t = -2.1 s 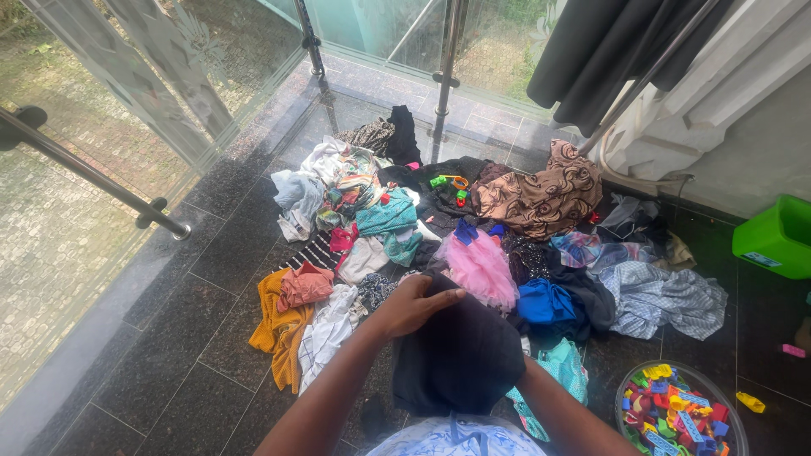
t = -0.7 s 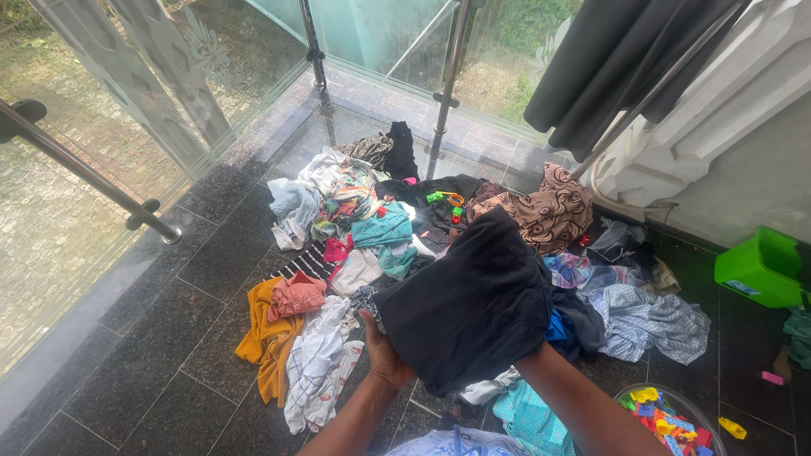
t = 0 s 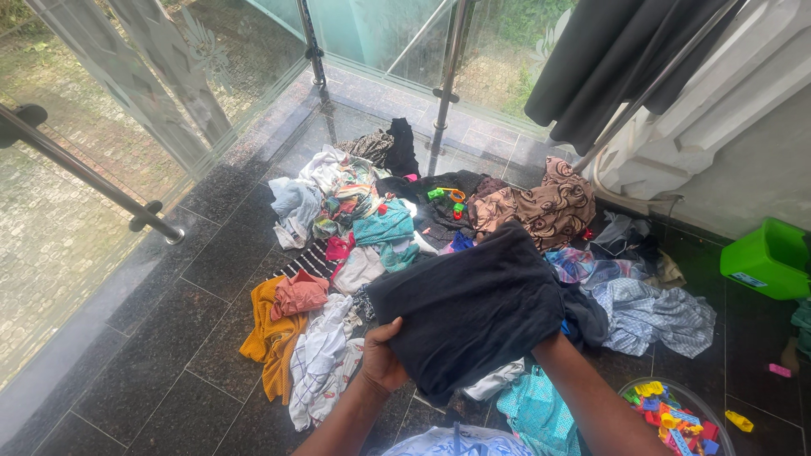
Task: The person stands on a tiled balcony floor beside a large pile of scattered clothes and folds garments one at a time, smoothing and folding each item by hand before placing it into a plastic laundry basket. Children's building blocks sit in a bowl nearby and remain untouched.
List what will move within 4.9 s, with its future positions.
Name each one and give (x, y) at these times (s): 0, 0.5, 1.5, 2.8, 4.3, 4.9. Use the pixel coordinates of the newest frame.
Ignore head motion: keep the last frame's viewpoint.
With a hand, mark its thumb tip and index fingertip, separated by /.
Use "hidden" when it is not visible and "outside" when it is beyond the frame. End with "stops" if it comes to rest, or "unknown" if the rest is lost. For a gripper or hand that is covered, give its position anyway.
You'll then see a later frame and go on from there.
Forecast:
black garment: (466, 310) (425, 325) (495, 343) (443, 332) (454, 348) (427, 344)
left hand: (399, 320)/(427, 308) (392, 308)/(420, 304) (478, 311)/(496, 318) (425, 310)/(448, 310) (436, 314)/(399, 268) (414, 331)/(400, 315)
right hand: (483, 292)/(492, 261) (493, 382)/(476, 371) (492, 330)/(471, 316) (446, 307)/(459, 268) (474, 341)/(458, 323) (438, 313)/(453, 282)

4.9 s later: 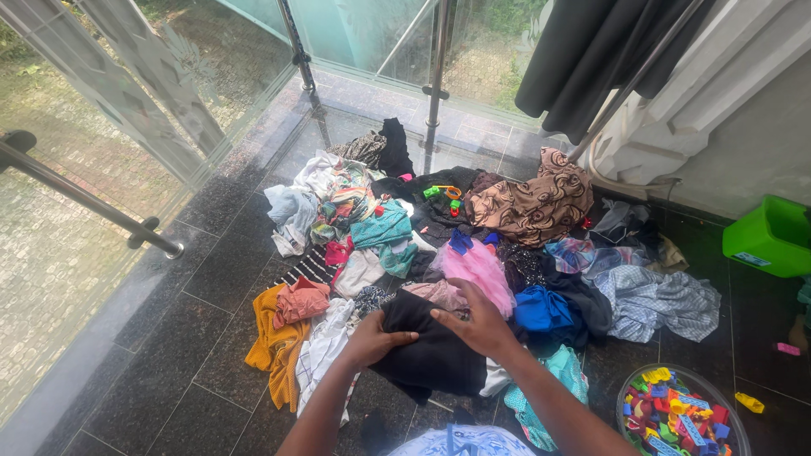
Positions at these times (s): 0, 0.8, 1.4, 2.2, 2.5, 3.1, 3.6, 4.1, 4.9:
black garment: (428, 348) (407, 323) (516, 395) outside outside outside outside outside outside
left hand: (414, 336)/(400, 321) (400, 348)/(379, 296) (491, 446)/(493, 370) outside outside outside outside outside outside
right hand: (437, 317)/(451, 285) (433, 315)/(432, 302) (536, 419)/(547, 383) outside outside outside outside outside outside

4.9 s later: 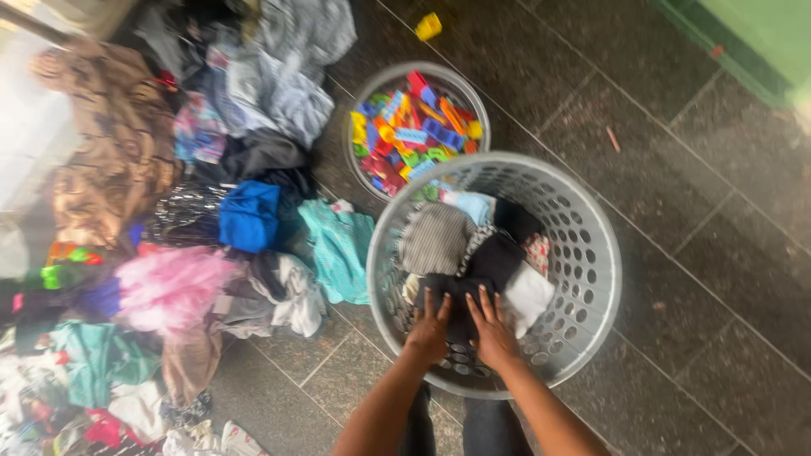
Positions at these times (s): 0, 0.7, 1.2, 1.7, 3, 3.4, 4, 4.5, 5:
black garment: (456, 307) (439, 316) (439, 316) (439, 316) hidden hidden hidden hidden hidden
white shirt with red bird print: (241, 441) (241, 441) (241, 441) (241, 441) (241, 441) (243, 432) outside outside outside
left hand: (440, 332)/(444, 287) (384, 413)/(364, 373) outside outside outside outside outside outside outside
right hand: (472, 334)/(468, 288) (434, 381)/(415, 346) (348, 433)/(327, 410) outside (247, 426)/(245, 417) (259, 421)/(259, 421) outside outside outside

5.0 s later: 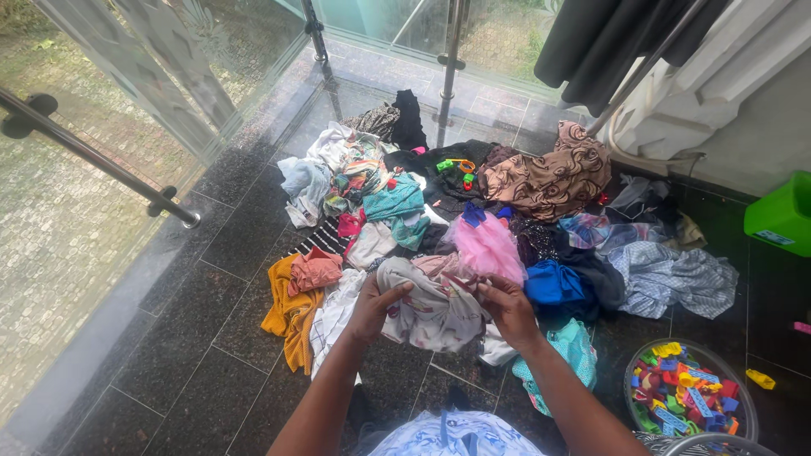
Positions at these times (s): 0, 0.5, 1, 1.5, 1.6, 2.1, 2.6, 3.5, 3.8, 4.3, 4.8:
white shirt with red bird print: (431, 310) (464, 304) (440, 285) (437, 290) (438, 290) (424, 282) (419, 290) (447, 279) (536, 290) (517, 293) (442, 285)
left hand: (406, 286)/(407, 276) (439, 296)/(427, 269) (414, 273)/(419, 267) (435, 243)/(437, 236) (449, 251)/(452, 244) (416, 234)/(425, 225) (372, 246)/(380, 237) (432, 303)/(429, 268) (393, 305)/(392, 292) (405, 273)/(401, 262) (426, 306)/(427, 268)
right hand: (482, 284)/(472, 277) (475, 271)/(467, 264) (503, 261)/(493, 259) (458, 294)/(453, 264) (448, 297)/(446, 259) (453, 304)/(445, 285) (465, 275)/(440, 261) (463, 272)/(453, 260) (643, 256)/(659, 225) (582, 273)/(624, 212) (477, 254)/(473, 238)

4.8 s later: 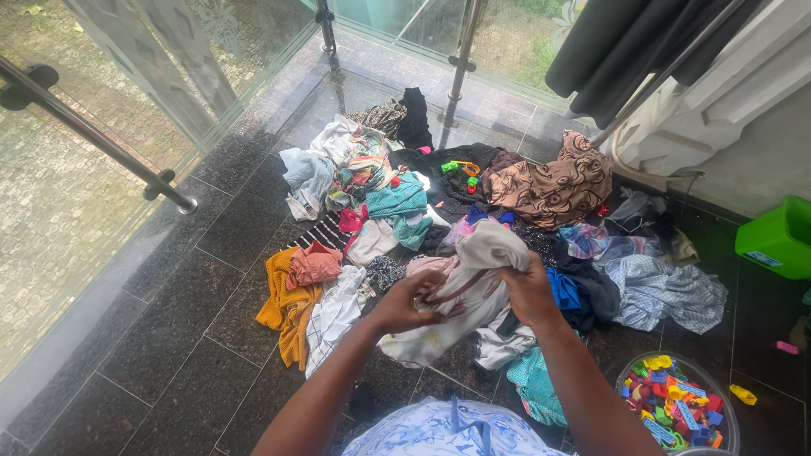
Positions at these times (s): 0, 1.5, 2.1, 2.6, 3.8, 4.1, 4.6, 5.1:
white shirt with red bird print: (459, 298) (458, 308) (464, 314) (449, 325) (447, 324) (470, 315) (471, 296) (462, 285)
left hand: (442, 318)/(444, 279) (372, 258)/(376, 248) (353, 258)/(354, 270) (452, 262)/(456, 272) (424, 306)/(429, 295) (408, 293)/(417, 286) (474, 282)/(478, 261) (446, 280)/(467, 260)
right hand: (495, 268)/(492, 251) (597, 271)/(599, 269) (613, 279)/(612, 274) (465, 287)/(462, 286) (488, 303)/(483, 296) (528, 307)/(516, 292) (493, 262)/(484, 258) (498, 283)/(500, 260)

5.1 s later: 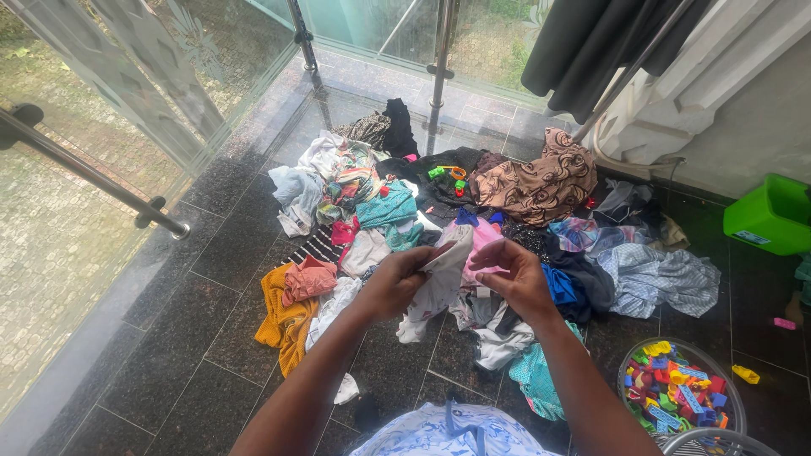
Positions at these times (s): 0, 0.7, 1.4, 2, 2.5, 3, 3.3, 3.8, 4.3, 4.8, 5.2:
white shirt with red bird print: (440, 281) (451, 287) (458, 306) (420, 320) (435, 304) (442, 287) (421, 312) (405, 293) (467, 313) (457, 296) (439, 287)
left hand: (424, 277)/(443, 256) (407, 218)/(439, 180) (444, 341)/(451, 320) (412, 293)/(430, 304) (392, 277)/(408, 290) (338, 292)/(367, 278) (427, 301)/(436, 289) (376, 264)/(392, 249) (358, 274)/(372, 278) (353, 276)/(365, 278) (314, 274)/(323, 265)
right hand: (476, 276)/(476, 254) (433, 349)/(409, 351) (444, 289)/(424, 294) (477, 277)/(459, 274) (483, 271)/(467, 269) (520, 262)/(506, 246) (441, 296)/(427, 278) (501, 302)/(483, 277) (618, 263)/(607, 255) (588, 251)/(575, 248) (592, 251)/(586, 243)

